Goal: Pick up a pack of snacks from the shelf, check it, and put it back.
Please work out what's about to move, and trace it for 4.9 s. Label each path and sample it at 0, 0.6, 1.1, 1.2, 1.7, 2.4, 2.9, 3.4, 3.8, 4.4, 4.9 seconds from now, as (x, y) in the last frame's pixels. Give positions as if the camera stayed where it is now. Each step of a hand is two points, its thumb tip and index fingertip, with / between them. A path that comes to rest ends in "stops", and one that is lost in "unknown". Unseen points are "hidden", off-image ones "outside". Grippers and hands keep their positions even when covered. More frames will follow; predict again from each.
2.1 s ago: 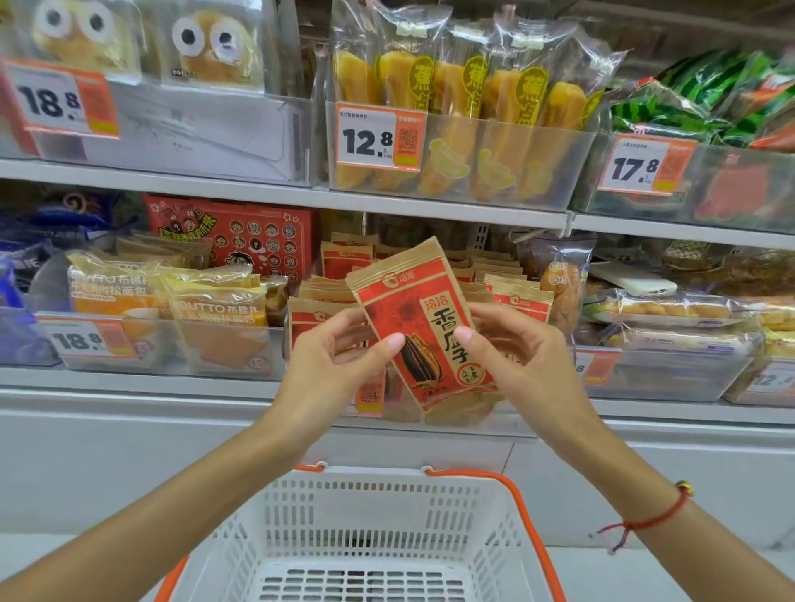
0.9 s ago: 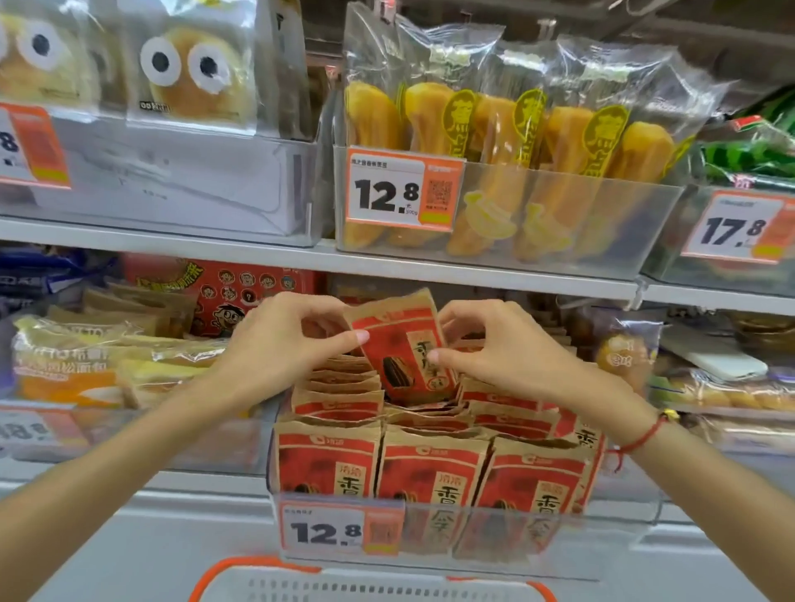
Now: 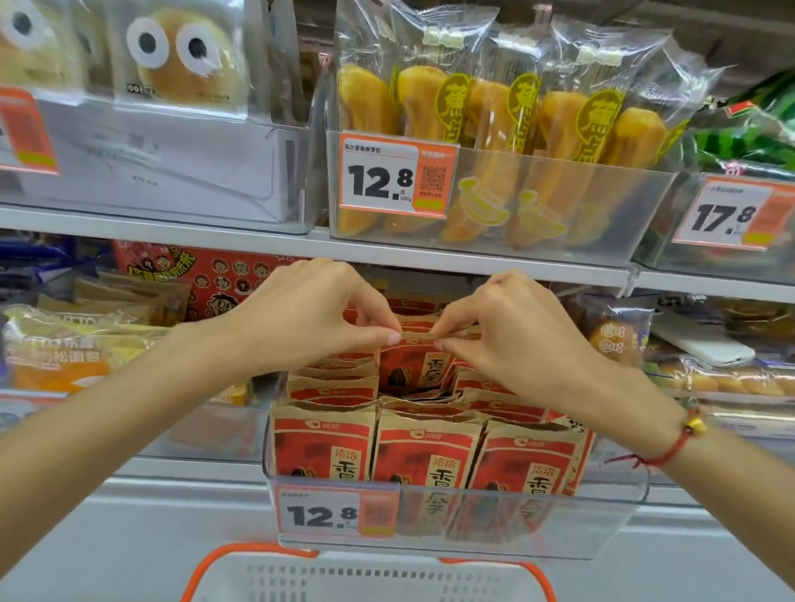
red and tan sunflower seed packet: hidden (412, 350) (410, 349) (409, 353) (415, 339) (468, 255) (484, 480) (452, 499) (484, 534) (462, 497) (441, 470)
left hand: (408, 338)/(407, 334) (407, 356)/(401, 355) (400, 330)/(400, 314) (399, 333)/(400, 333) (398, 326)/(393, 320) (421, 304)/(416, 248) (440, 492)/(445, 457) (418, 505)/(419, 475) (445, 540)/(445, 503) (423, 506)/(424, 470) (408, 491)/(401, 453)
right hand: (428, 340)/(421, 334) (420, 367)/(414, 363) (426, 331)/(425, 321) (419, 347)/(422, 330) (439, 317)/(440, 322) (495, 273)/(493, 250) (531, 445)/(511, 443) (483, 488)/(496, 473) (530, 461)/(523, 464) (506, 493)/(488, 458) (489, 505)/(494, 471)

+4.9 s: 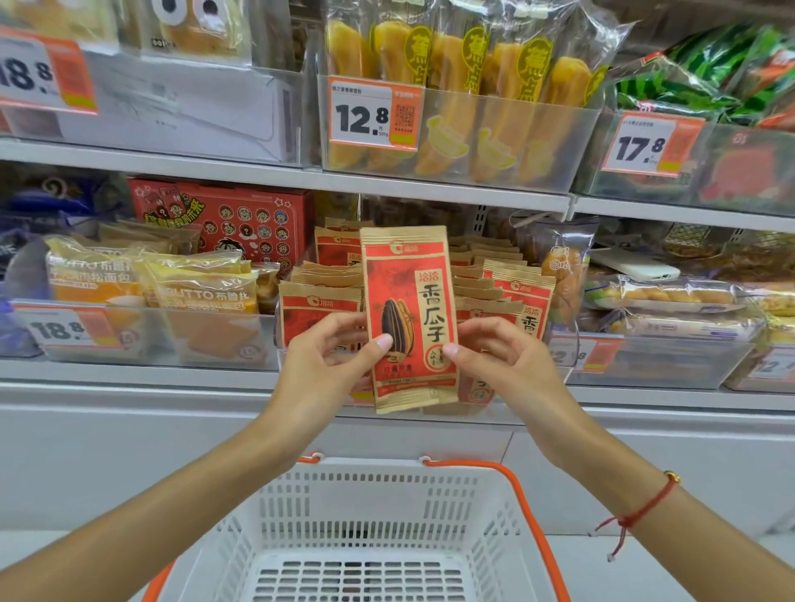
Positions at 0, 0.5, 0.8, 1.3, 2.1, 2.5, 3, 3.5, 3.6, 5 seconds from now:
red and tan sunflower seed packet: (410, 319) (416, 318) (417, 300) (391, 310) (439, 372) (441, 365) (435, 339) (414, 305) (413, 302) (413, 242)
left hand: (386, 334)/(381, 313) (393, 332)/(386, 311) (405, 332)/(389, 295) (395, 311)/(397, 295) (411, 378)/(409, 342) (408, 375)/(414, 346) (402, 356)/(405, 325) (395, 332)/(382, 307) (408, 337)/(385, 313) (388, 263)/(385, 235)
right hand: (446, 343)/(452, 326) (445, 348)/(428, 330) (442, 341)/(451, 298) (398, 378)/(407, 313) (470, 323)/(474, 313) (477, 317)/(484, 308) (466, 326)/(477, 290) (431, 355)/(453, 299) (402, 380)/(445, 298) (460, 276)/(461, 238)

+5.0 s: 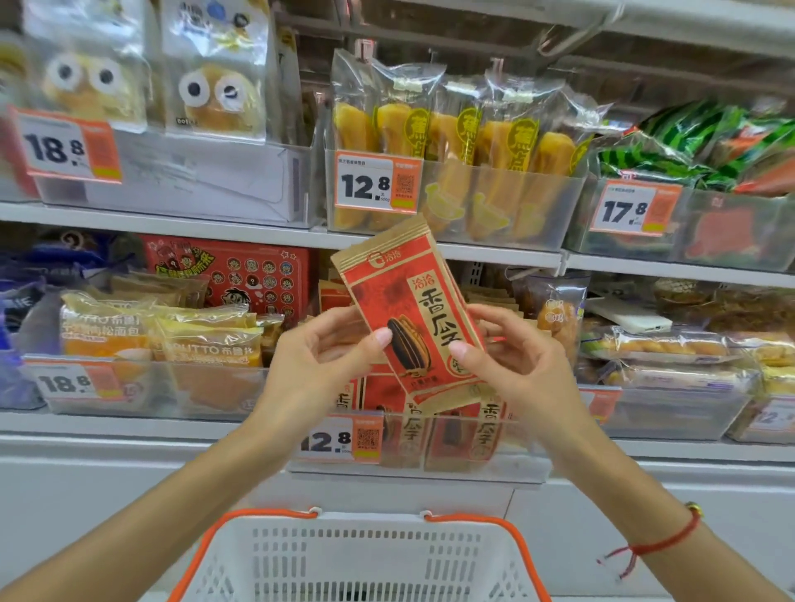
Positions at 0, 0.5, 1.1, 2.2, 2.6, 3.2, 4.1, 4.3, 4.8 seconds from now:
red and tan sunflower seed packet: (412, 315) (374, 254) (394, 321) (392, 334) (392, 334) hidden hidden hidden hidden
red and tan sunflower seed packet: (393, 316) (393, 316) (393, 316) (392, 316) (391, 311) (405, 264) (424, 433) (427, 441) (423, 447)
left hand: (389, 334)/(387, 304) (349, 244)/(346, 230) (378, 304)/(378, 305) (378, 301)/(383, 287) (379, 297)/(380, 290) (376, 243)/(376, 240) (401, 430)/(398, 422) (402, 430)/(406, 425) (398, 428)/(407, 427)
right hand: (457, 349)/(457, 310) (400, 281)/(405, 258) (411, 310)/(406, 311) (407, 299)/(406, 290) (404, 289)/(403, 292) (408, 283)/(406, 258) (453, 378)/(455, 377) stops

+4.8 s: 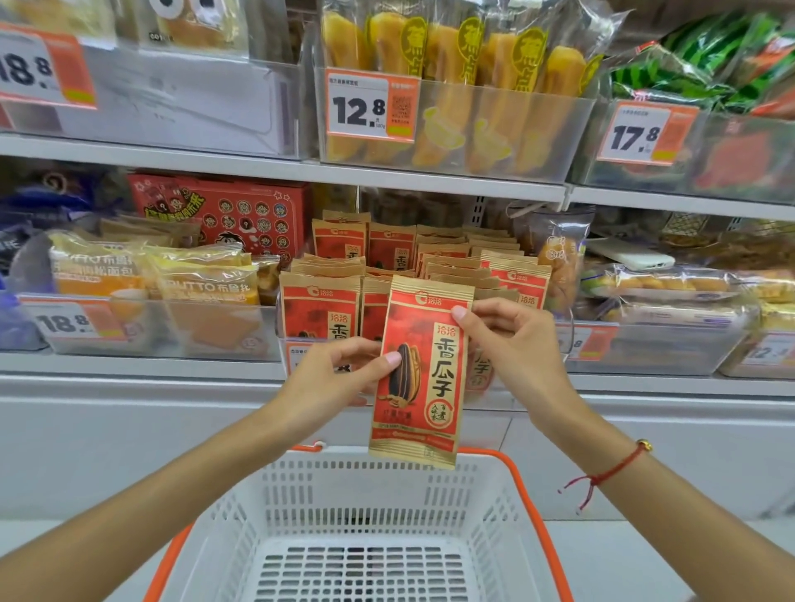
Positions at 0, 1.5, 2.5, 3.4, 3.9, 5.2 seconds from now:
red and tan sunflower seed packet: (421, 371) (405, 308) (410, 317) (439, 352) (398, 309) (387, 247)
left hand: (396, 354)/(405, 354) (378, 316)/(382, 300) (408, 327)/(397, 302) (404, 339)/(410, 310) (366, 307)/(365, 278) (352, 243)/(352, 218)
right hand: (454, 305)/(455, 307) (429, 340)/(421, 303) (395, 370)/(437, 278) (465, 295)/(475, 281) (423, 342)/(434, 276) (423, 267)/(424, 231)

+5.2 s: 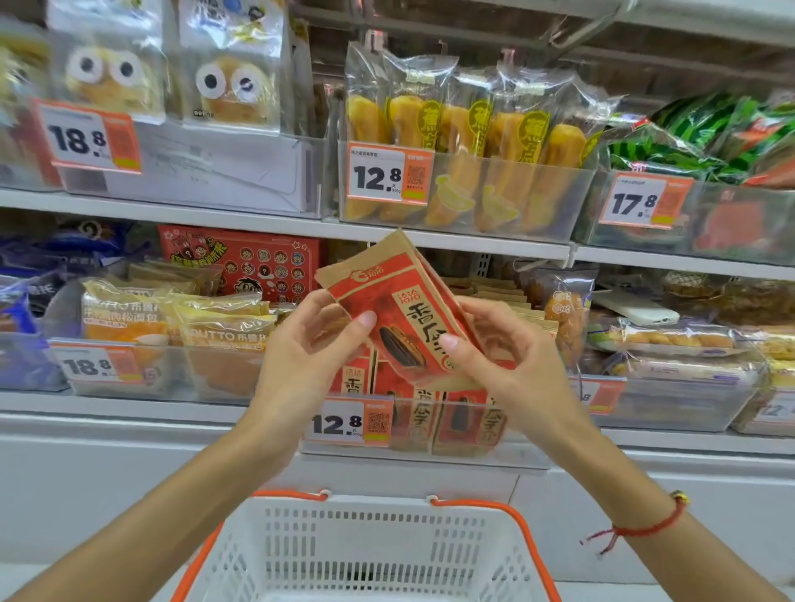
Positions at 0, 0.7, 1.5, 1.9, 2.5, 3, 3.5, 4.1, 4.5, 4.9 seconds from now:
red and tan sunflower seed packet: (404, 317) (390, 279) (397, 292) (398, 306) (400, 299) (400, 314) (398, 322) (399, 320) (399, 320) hidden
left hand: (372, 312)/(372, 288) (366, 266)/(370, 261) (378, 275)/(381, 266) (383, 287)/(383, 284) (386, 277)/(385, 272) (387, 300)/(387, 299) (384, 305)/(386, 303) (356, 274)/(361, 271) (355, 280)/(356, 279) (362, 285)/(362, 275)
right hand: (437, 337)/(438, 301) (411, 289)/(411, 273) (411, 277)/(408, 277) (408, 288)/(406, 287) (416, 278)/(409, 276) (414, 303)/(409, 300) (404, 316)/(404, 314) (395, 294)/(399, 288) (393, 301)/(396, 296) (396, 281)/(391, 281)

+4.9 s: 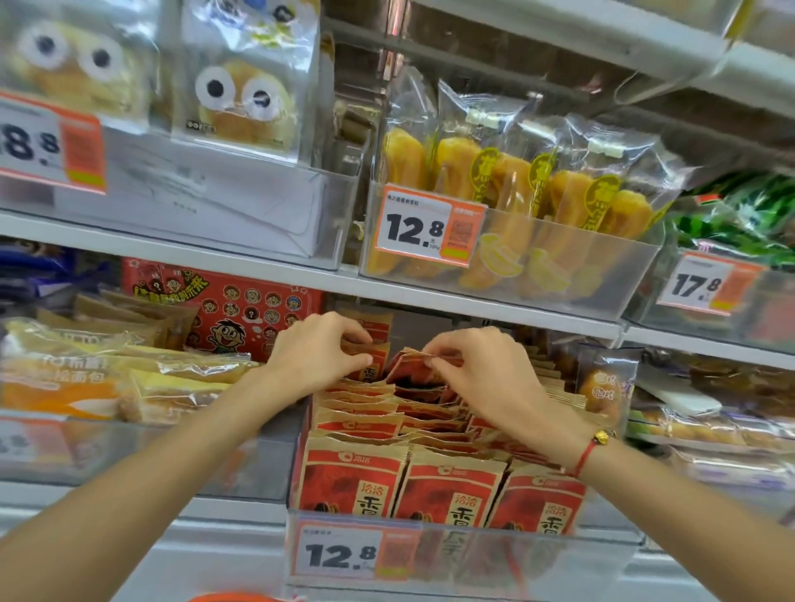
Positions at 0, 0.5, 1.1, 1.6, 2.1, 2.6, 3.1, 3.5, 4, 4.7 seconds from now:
red and tan sunflower seed packet: (415, 370) (514, 369) (495, 531) (484, 581) outside (475, 538) (478, 583) (476, 572) (473, 545) outside
left hand: (378, 352)/(376, 336) (475, 391)/(464, 352) (486, 557)/(471, 507) (475, 586)/(464, 530) outside/(481, 571) (467, 562)/(458, 515) outside/(445, 496) (518, 581)/(479, 513) (435, 525)/(427, 475) (465, 565)/(470, 520)
right hand: (423, 354)/(415, 351) (533, 324)/(524, 317) (517, 549)/(504, 471) (501, 549)/(498, 502) (534, 515)/(528, 514) (499, 575)/(488, 506) outside/(455, 567) outside/(480, 487) (475, 600)/(520, 537) (545, 525)/(561, 515)

